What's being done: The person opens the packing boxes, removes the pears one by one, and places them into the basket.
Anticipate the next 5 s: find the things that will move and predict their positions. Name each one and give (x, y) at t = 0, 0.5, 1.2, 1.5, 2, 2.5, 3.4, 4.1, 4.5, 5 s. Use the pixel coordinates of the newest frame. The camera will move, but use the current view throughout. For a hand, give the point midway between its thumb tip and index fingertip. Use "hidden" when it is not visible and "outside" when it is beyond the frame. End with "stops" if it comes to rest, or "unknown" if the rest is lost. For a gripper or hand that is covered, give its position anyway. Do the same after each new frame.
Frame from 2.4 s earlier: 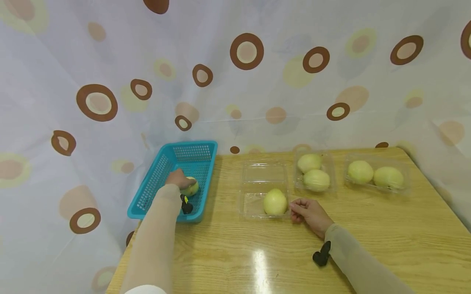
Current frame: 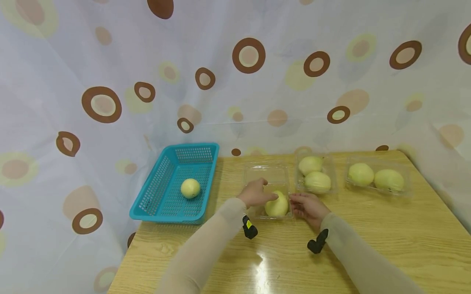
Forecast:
yellow pear: (277, 204) (277, 204) (277, 203) (277, 204) (275, 198) (270, 190) (240, 168) (210, 165) (197, 165) (186, 171)
left hand: (277, 187) (281, 193) (283, 197) (283, 196) (280, 191) (275, 183) (246, 162) (217, 158) (205, 158) (195, 165)

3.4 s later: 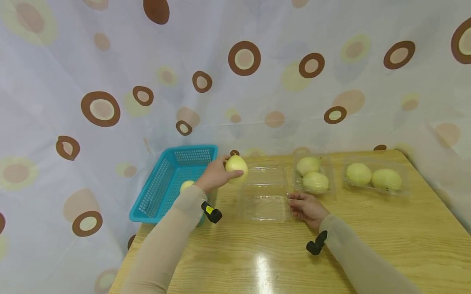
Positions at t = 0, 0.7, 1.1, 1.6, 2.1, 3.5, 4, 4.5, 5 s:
yellow pear: (236, 169) (207, 166) (194, 167) (184, 173) (173, 182) (172, 201) (171, 202) stops
left hand: (243, 163) (215, 160) (203, 160) (193, 166) (181, 176) (181, 195) (180, 186) (201, 170) (245, 187)

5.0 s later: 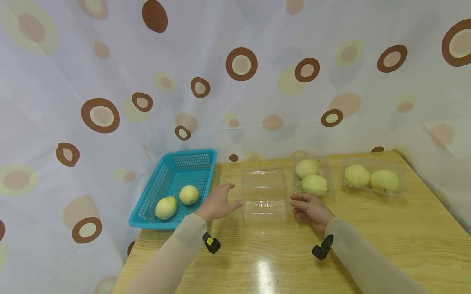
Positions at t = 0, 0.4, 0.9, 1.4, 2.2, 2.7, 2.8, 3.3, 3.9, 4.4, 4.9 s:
clear plastic clamshell box: (265, 196) (264, 193) (262, 191) (258, 190) (245, 187) (240, 186) (239, 186) stops
left hand: (244, 190) (251, 196) (252, 194) (245, 195) (231, 198) (224, 198) (224, 199) (222, 199) (224, 204) (242, 211) (270, 216)
right hand: (294, 198) (294, 196) (292, 193) (284, 194) (269, 196) (262, 195) (262, 194) (259, 193) (268, 197) (289, 202) (327, 197)

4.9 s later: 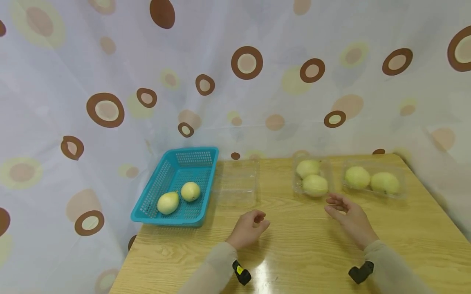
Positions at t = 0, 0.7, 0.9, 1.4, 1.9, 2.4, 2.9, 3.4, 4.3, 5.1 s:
clear plastic clamshell box with two pears: (313, 178) (313, 178) (313, 178) (313, 178) (313, 177) (311, 177) (308, 178) (303, 182) (299, 192) (300, 197)
left hand: (271, 215) (291, 201) (296, 198) (306, 188) (309, 186) (307, 186) (305, 189) (302, 195) (301, 208) (300, 206)
right hand: (328, 197) (336, 194) (336, 195) (329, 190) (329, 180) (329, 179) (327, 179) (324, 182) (323, 190) (325, 193)

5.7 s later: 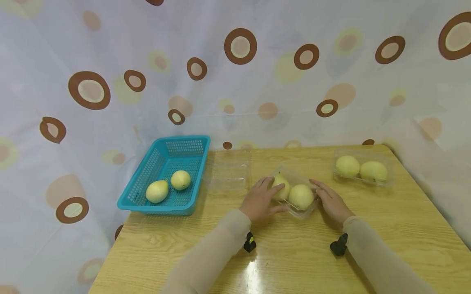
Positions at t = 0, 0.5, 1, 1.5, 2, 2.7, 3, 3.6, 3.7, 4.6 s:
clear plastic clamshell box with two pears: (292, 191) (291, 192) (289, 191) (286, 191) (281, 192) stops
left hand: (290, 194) (287, 194) (285, 195) (283, 196) (278, 198) (272, 197) (256, 200) (288, 214) (291, 212) (297, 206)
right hand: (316, 181) (315, 177) (311, 175) (307, 172) (300, 171) (301, 170) (309, 172) (316, 176) (317, 176) (315, 187)

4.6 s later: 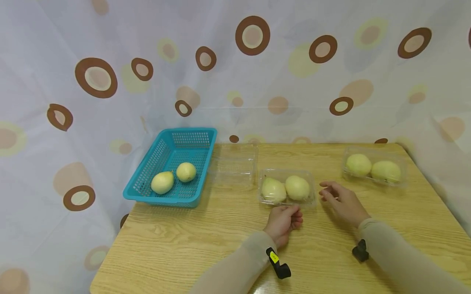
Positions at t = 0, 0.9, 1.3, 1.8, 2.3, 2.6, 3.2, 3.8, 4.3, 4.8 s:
right hand: (323, 186) (316, 205) (313, 204) (317, 204) (318, 204) (318, 203) (320, 185) (320, 186) (318, 182) (318, 168)

